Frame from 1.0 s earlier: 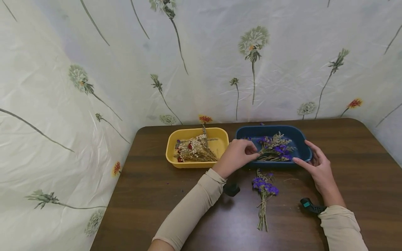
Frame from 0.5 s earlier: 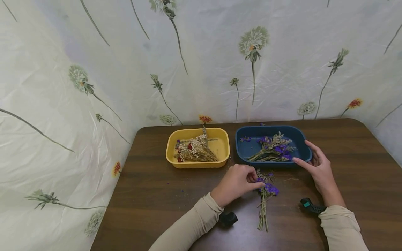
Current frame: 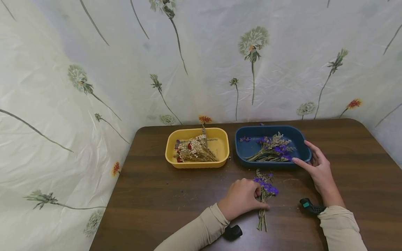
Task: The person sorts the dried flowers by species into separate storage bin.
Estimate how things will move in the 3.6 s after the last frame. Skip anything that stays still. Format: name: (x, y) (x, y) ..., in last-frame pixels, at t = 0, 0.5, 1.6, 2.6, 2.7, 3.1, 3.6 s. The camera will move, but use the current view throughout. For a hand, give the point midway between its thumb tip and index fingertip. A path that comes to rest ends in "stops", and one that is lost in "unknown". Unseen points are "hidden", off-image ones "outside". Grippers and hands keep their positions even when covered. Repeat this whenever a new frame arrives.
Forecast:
bunch of purple dried flowers: (264, 192) (260, 192) (259, 191) (257, 161) (258, 154) (259, 141) (264, 132)
left hand: (268, 200) (259, 195) (256, 191) (253, 164) (254, 160) (257, 145) (262, 137)

